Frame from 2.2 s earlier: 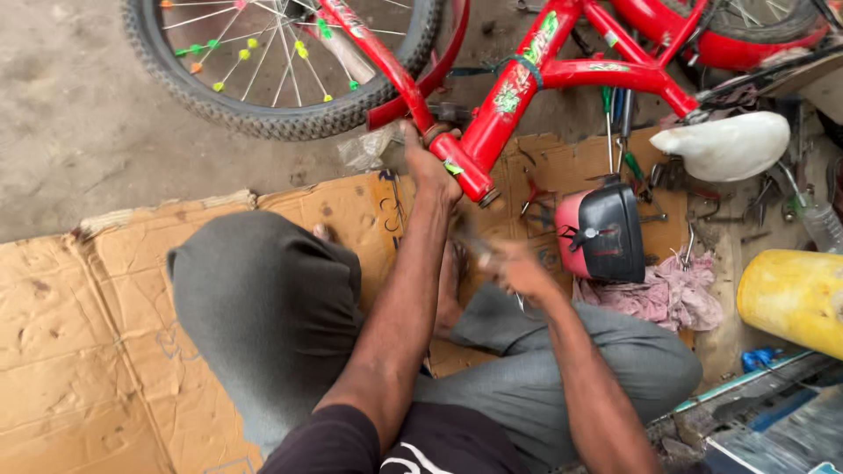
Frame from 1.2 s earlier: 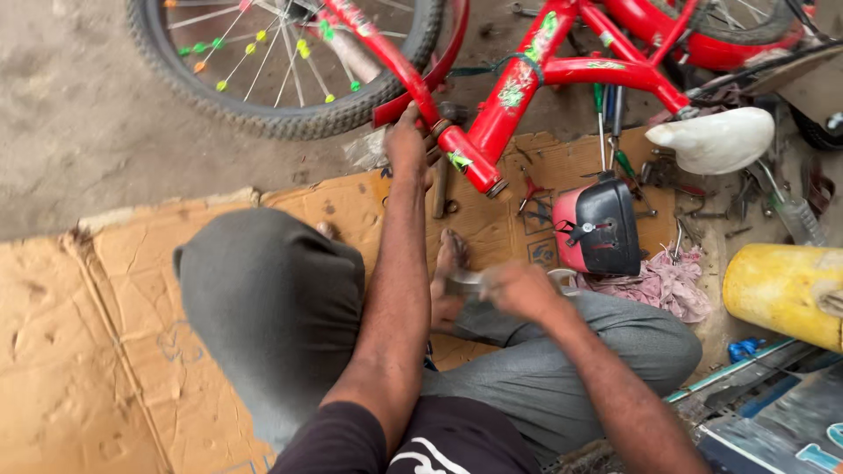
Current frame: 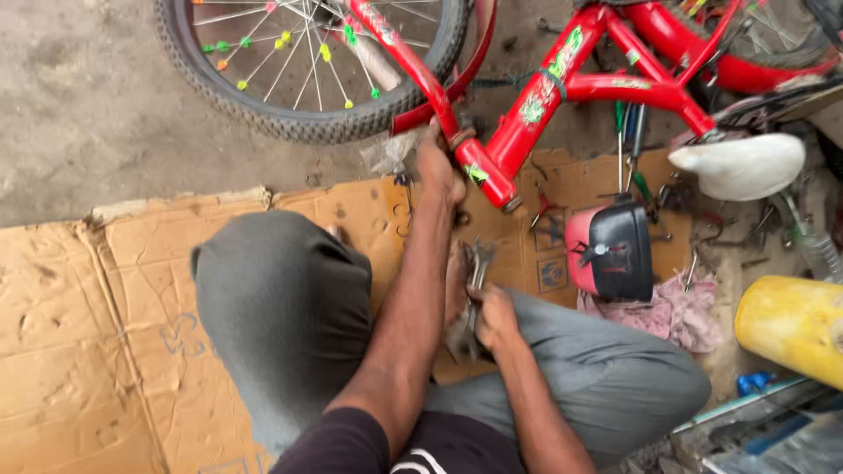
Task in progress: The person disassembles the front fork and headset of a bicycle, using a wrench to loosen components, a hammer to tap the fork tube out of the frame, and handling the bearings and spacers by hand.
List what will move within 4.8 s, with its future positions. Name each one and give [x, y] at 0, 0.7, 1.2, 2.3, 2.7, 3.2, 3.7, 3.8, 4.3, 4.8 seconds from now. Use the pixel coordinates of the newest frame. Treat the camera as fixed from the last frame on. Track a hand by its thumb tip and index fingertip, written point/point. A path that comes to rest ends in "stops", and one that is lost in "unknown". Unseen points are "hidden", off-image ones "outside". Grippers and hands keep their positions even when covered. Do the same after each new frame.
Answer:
large open-ended steel wrench: [476, 296] [456, 268] [347, 231] stops
red bicycle frame with white saddle: [558, 79] [558, 79] [525, 82] [515, 69] [522, 70] [520, 78] [516, 74] [518, 72] [514, 72] [523, 74]
red front fork with wheel: [349, 16] [335, 31] [335, 49] [319, 46] [325, 42] [326, 44] [320, 45] stops
threaded headset race ring: [511, 204] [511, 204] [488, 199] [481, 194] [484, 190] [490, 196] [484, 191] [483, 193] [481, 190] [492, 195]
left hand: [429, 112]/[446, 101] [429, 117]/[450, 118] [436, 130]/[447, 126] [451, 127]/[448, 131] [458, 129]/[456, 134] [460, 132]/[454, 141] [460, 130]/[460, 133] [461, 130]/[459, 134] [455, 131]/[454, 133] [451, 136]/[454, 138]
right hand: [471, 284]/[466, 275] [451, 266]/[448, 252] [488, 198]/[481, 207] [493, 196]/[490, 195] [500, 196]/[486, 199] [491, 213]/[497, 200] [493, 213]/[509, 196] [501, 203]/[498, 200] [482, 218]/[500, 191] [503, 205]/[507, 196]

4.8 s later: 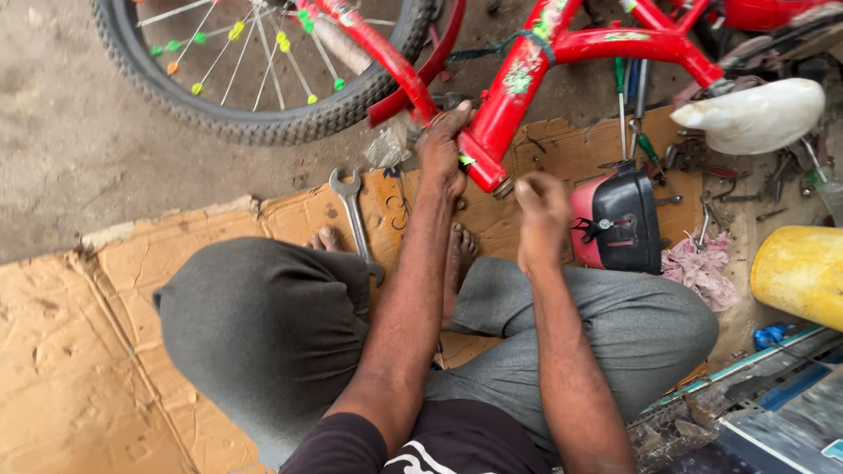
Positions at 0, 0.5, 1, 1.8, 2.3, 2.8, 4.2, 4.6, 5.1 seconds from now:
red front fork with wheel: [310, 13] [307, 14] [301, 1] [295, 7] [305, 9] [307, 8] [304, 3] outside [303, 8]
right hand: [521, 184]/[526, 173] [522, 202]/[535, 185] [514, 212]/[515, 195] [509, 193]/[499, 189] [531, 184]/[533, 181] [561, 203]/[561, 203] [522, 194]/[522, 193] [513, 207]/[519, 184] [549, 196]/[544, 194]

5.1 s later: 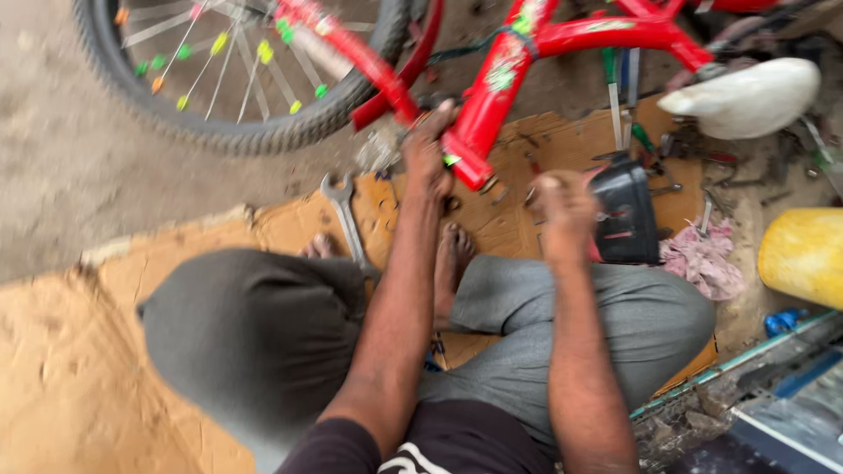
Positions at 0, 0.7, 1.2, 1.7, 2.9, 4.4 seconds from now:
red bicycle frame with white saddle: [522, 37] [514, 37] [518, 33] [513, 36] [526, 38] [539, 41]
red front fork with wheel: [283, 16] [277, 5] [279, 5] [275, 11] [299, 6] outside
threaded headset race ring: [503, 185] [496, 191] [500, 188] [503, 198] [512, 202] [477, 197]
left hand: [450, 105]/[452, 107] [440, 107]/[445, 106] [439, 105]/[446, 108] [435, 105]/[441, 106] [421, 95]/[438, 113] [393, 94]/[420, 128]
right hand: [545, 180]/[540, 178] [500, 195]/[497, 181] [494, 194]/[503, 173] [486, 205]/[499, 183] [515, 200]/[515, 190] [506, 164]/[476, 167]

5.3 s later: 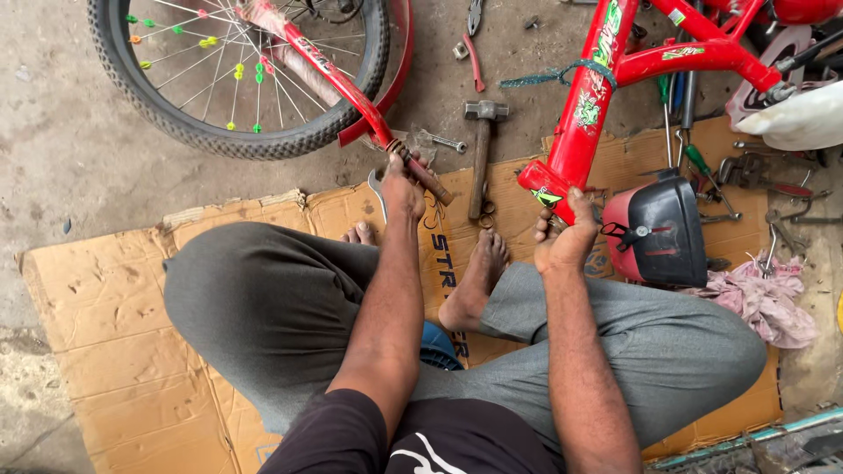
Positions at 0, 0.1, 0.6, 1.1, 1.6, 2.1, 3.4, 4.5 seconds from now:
red bicycle frame with white saddle: [599, 68] [601, 69] [601, 64] [590, 66] [592, 71] [595, 84] [614, 85] [629, 90]
red front fork with wheel: [283, 32] [285, 31] [282, 44] [282, 44] [282, 44] [276, 44] [314, 22] [314, 22]
threaded headset race ring: [556, 224] [555, 222] [555, 221] [547, 219] [550, 218] [573, 232] [621, 240] [635, 241]
small headset bearing ring: [399, 149] [401, 150] [427, 178] [442, 215] [419, 203] hidden [407, 194] [407, 194]
left hand: [388, 154]/[405, 151] [393, 159]/[408, 156] [413, 174]/[431, 176] [447, 209]/[455, 211] [413, 205]/[408, 198] [370, 143]/[385, 148] [448, 204]/[451, 202] [560, 203]/[563, 200]
right hand: [579, 190]/[564, 193] [582, 190]/[566, 193] [580, 185]/[564, 188] [572, 186]/[553, 187] [576, 185]/[556, 188] [607, 213]/[579, 208] [665, 234]/[631, 225] [664, 230]/[647, 229]

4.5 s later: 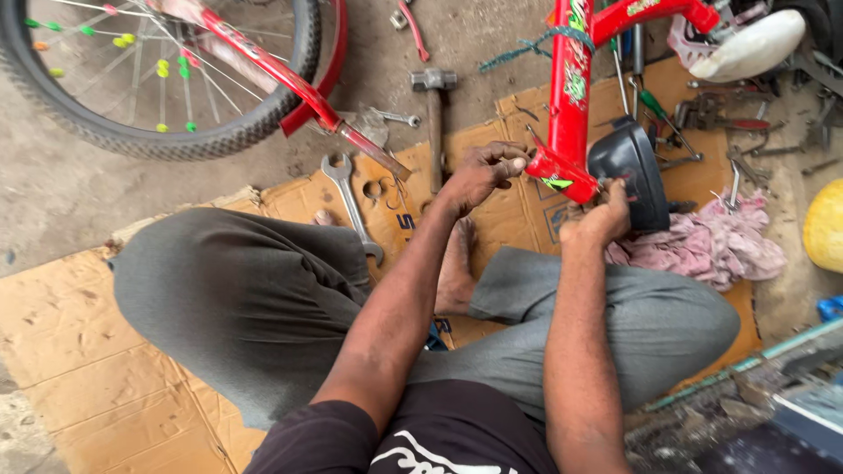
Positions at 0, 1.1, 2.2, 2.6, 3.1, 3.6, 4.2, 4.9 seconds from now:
red bicycle frame with white saddle: [573, 37] [568, 16] [556, 73] [530, 81] [522, 91] [477, 40] [439, 15] [455, 8]
hammer with wooden handle: [435, 125] [435, 125] [435, 125] [435, 125] [435, 125] [435, 125] [435, 125] [418, 94]
rusty headset bearing cup: hidden hidden [568, 192] [546, 180] [548, 177] [507, 131] [513, 130] [496, 181]
left hand: [519, 164]/[522, 160] [467, 124]/[467, 125] [520, 135]/[520, 140] [490, 102]/[488, 125] [494, 100]/[488, 122] [445, 22]/[441, 47] [423, 2]/[413, 33] [439, 4]/[429, 32]
right hand: [625, 177]/[609, 178] [517, 168]/[510, 168] [566, 205]/[573, 183] [540, 192]/[548, 169] [534, 190]/[551, 162] [481, 136]/[501, 111] [486, 124]/[503, 103] [413, 121]/[438, 109]

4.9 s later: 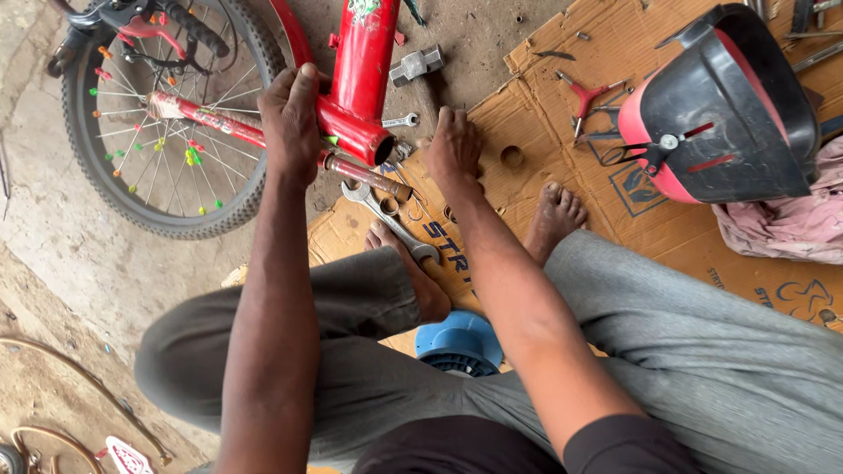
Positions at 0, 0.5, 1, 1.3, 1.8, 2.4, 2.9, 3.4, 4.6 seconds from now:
red bicycle frame with white saddle: [366, 33] [436, 59] [426, 65] [426, 65] [403, 60] [397, 43] [388, 38] [397, 21] [358, 17]
hammer with wooden handle: [429, 105] [479, 156] [590, 236] [576, 229] [500, 236] [519, 225] [483, 230] [654, 249] [665, 223]
left hand: [308, 68]/[328, 90] [444, 147]/[427, 110] [438, 197]/[436, 178] [368, 150]/[365, 158] [365, 101]/[380, 133] [358, 116]/[364, 146] [347, 131]/[348, 131] [311, 65]/[332, 107] [296, 89]/[309, 111]
right hand: [423, 143]/[446, 115] [468, 168]/[470, 159] [543, 227]/[547, 220] [543, 224]/[555, 198] [509, 233]/[533, 193] [491, 215]/[518, 180] [462, 245]/[462, 204] [610, 234]/[654, 185] [614, 214]/[650, 168]

